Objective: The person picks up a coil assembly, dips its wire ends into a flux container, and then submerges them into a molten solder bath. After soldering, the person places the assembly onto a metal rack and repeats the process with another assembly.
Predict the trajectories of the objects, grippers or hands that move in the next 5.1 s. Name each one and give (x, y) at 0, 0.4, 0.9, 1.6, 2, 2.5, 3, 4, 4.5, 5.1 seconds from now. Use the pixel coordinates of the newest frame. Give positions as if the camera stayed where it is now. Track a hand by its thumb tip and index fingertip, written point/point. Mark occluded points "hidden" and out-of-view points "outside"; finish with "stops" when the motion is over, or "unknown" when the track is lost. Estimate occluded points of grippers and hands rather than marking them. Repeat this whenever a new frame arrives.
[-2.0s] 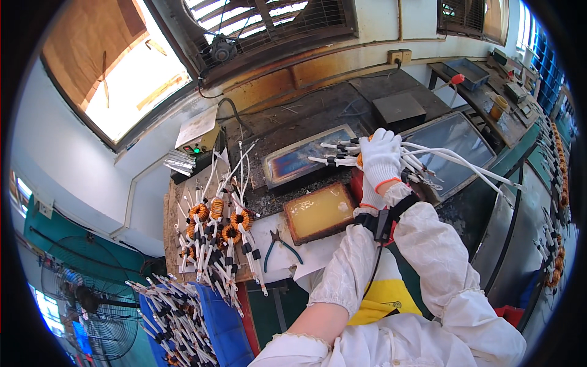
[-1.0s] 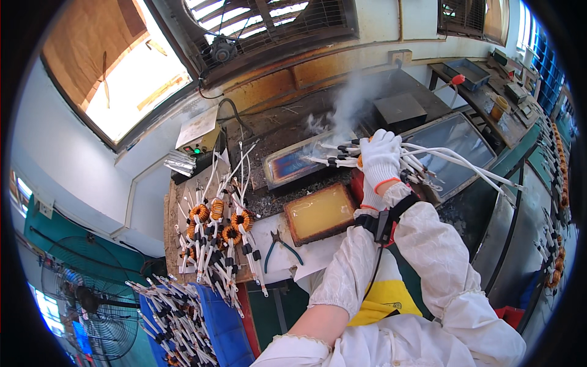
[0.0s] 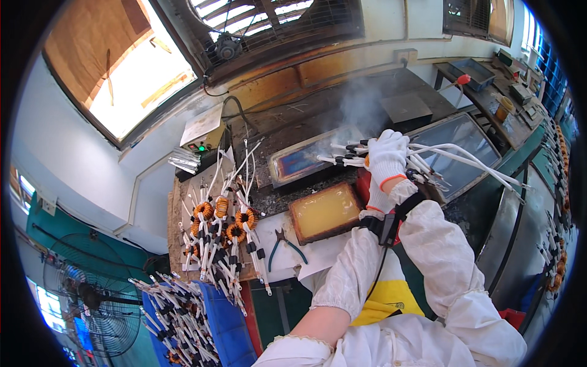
copper toroid coil with white leads: (381, 149) (380, 148) (381, 148) (397, 152) (413, 167) (424, 177) (430, 170) (487, 222) (484, 226) (485, 211)
copper toroid coil with white leads: (370, 161) (369, 160) (369, 161) (384, 165) (399, 176) (409, 182) (407, 182) (397, 183) (399, 185) (402, 185)
left hand: (377, 171)/(386, 162) (377, 172)/(385, 162) (373, 171)/(379, 163) (400, 179)/(400, 166) (388, 165)/(404, 161) (396, 165)/(415, 166) (390, 165)/(407, 166) (389, 164)/(409, 169) (391, 164)/(411, 170) (395, 164)/(413, 169)
right hand: (377, 151)/(380, 146) (376, 151)/(380, 145) (375, 151)/(378, 143) (391, 157)/(394, 151) (401, 185)/(408, 159) (430, 188)/(429, 163) (431, 179)/(433, 155) (491, 226)/(487, 212) (485, 228)/(486, 215) (486, 217)/(489, 203)

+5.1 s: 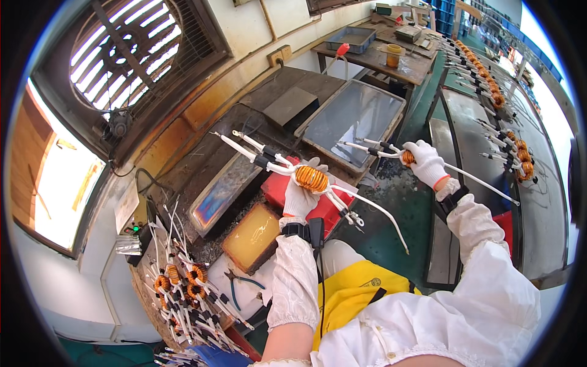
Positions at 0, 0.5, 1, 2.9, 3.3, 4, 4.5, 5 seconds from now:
copper toroid coil with white leads: (408, 157) (408, 157) (458, 136) (525, 169) (528, 180) stops
copper toroid coil with white leads: (311, 179) (310, 180) (296, 181) (294, 181) (305, 179) (323, 176) (369, 161) (420, 164)
left hand: (296, 164)/(315, 160) (294, 163)/(313, 159) (285, 167)/(303, 160) (283, 166)/(299, 161) (313, 186)/(316, 173) (299, 165)/(317, 160) (292, 162)/(318, 159) (293, 160)/(319, 159)
right hand: (412, 162)/(408, 148) (411, 161)/(407, 148) (453, 138)/(451, 126) (515, 177)/(530, 171) (522, 185)/(530, 188) (333, 187)/(331, 161) (373, 160)/(364, 145) (423, 165)/(422, 151)

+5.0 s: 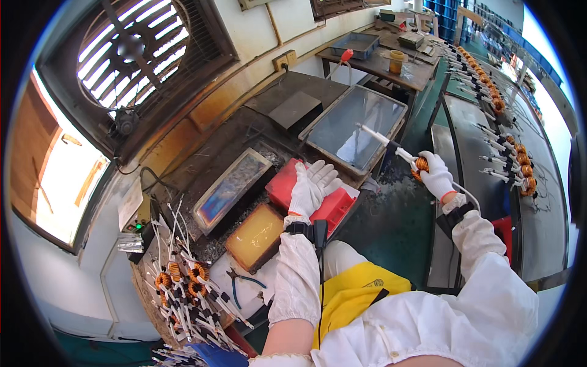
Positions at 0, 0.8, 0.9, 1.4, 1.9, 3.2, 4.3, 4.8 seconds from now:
copper toroid coil with white leads: (421, 168) (411, 164) (414, 162) (474, 165) (540, 200) (529, 214) (524, 199) (525, 199)
left hand: (297, 163)/(322, 162) (295, 163)/(321, 162) (296, 163)/(322, 163) (287, 163)/(312, 161) (286, 161)/(311, 160) (279, 162)/(304, 159) (276, 163)/(299, 160) (276, 163)/(299, 161)
right hand: (424, 170)/(423, 156) (416, 166)/(410, 155) (419, 164)/(414, 153) (479, 169)/(480, 155) (544, 200)/(546, 191) (520, 210)/(538, 208) (536, 210)/(536, 205) (532, 201)/(542, 197)

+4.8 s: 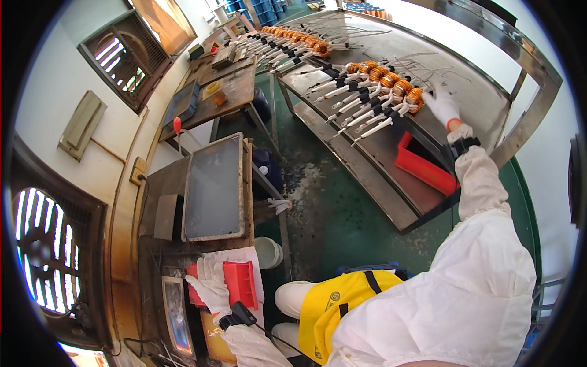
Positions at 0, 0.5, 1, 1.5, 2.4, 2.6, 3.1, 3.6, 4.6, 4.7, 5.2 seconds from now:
copper toroid coil with white leads: (415, 99) (407, 90) (390, 78) (389, 78) (387, 75) hidden hidden hidden hidden hidden hidden
left hand: (184, 277)/(198, 258) (185, 278)/(199, 260) (186, 280)/(200, 262) (191, 273)/(204, 259) (232, 338)/(234, 329) (238, 365)/(241, 359) outside outside outside outside outside/(268, 362)
right hand: (423, 94)/(431, 79) (402, 93)/(416, 83) (385, 82)/(400, 69) (393, 81)/(402, 74) (365, 182)/(364, 175) (335, 221)/(333, 217) (339, 228)/(339, 223) (352, 232)/(352, 228) (340, 227)/(339, 224) (331, 228)/(330, 225) (257, 332)/(221, 312)

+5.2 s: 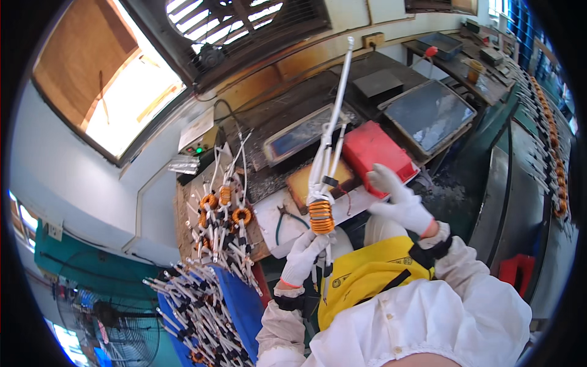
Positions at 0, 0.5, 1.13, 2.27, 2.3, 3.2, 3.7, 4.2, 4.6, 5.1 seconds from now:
copper toroid coil with white leads: (321, 217) (371, 205) (383, 208) (388, 155) stops
left hand: (322, 236)/(329, 232) (360, 227)/(364, 229) (367, 222)/(366, 220) (351, 170)/(349, 167) (356, 169)/(349, 166) (333, 182)/(336, 175) (323, 199)/(316, 197) (314, 194)/(313, 197) (301, 194)/(298, 190) (218, 218)/(210, 220)
right hand: (373, 207)/(377, 166) (428, 192)/(428, 171) (390, 203)/(381, 195) (392, 158)/(388, 147) (390, 158)/(388, 147) (388, 157)/(384, 146) (386, 159)/(384, 144) (389, 157)/(386, 144) (393, 154)/(388, 143) (394, 153)/(387, 142)

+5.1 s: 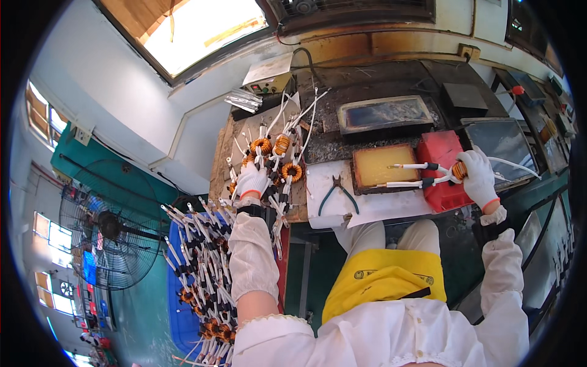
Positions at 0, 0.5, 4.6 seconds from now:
left hand: (263, 167)/(252, 166) (271, 145)/(256, 127) (261, 152)/(253, 158)
right hand: (462, 172)/(461, 159) (473, 177)/(465, 151) (446, 221)/(443, 208)

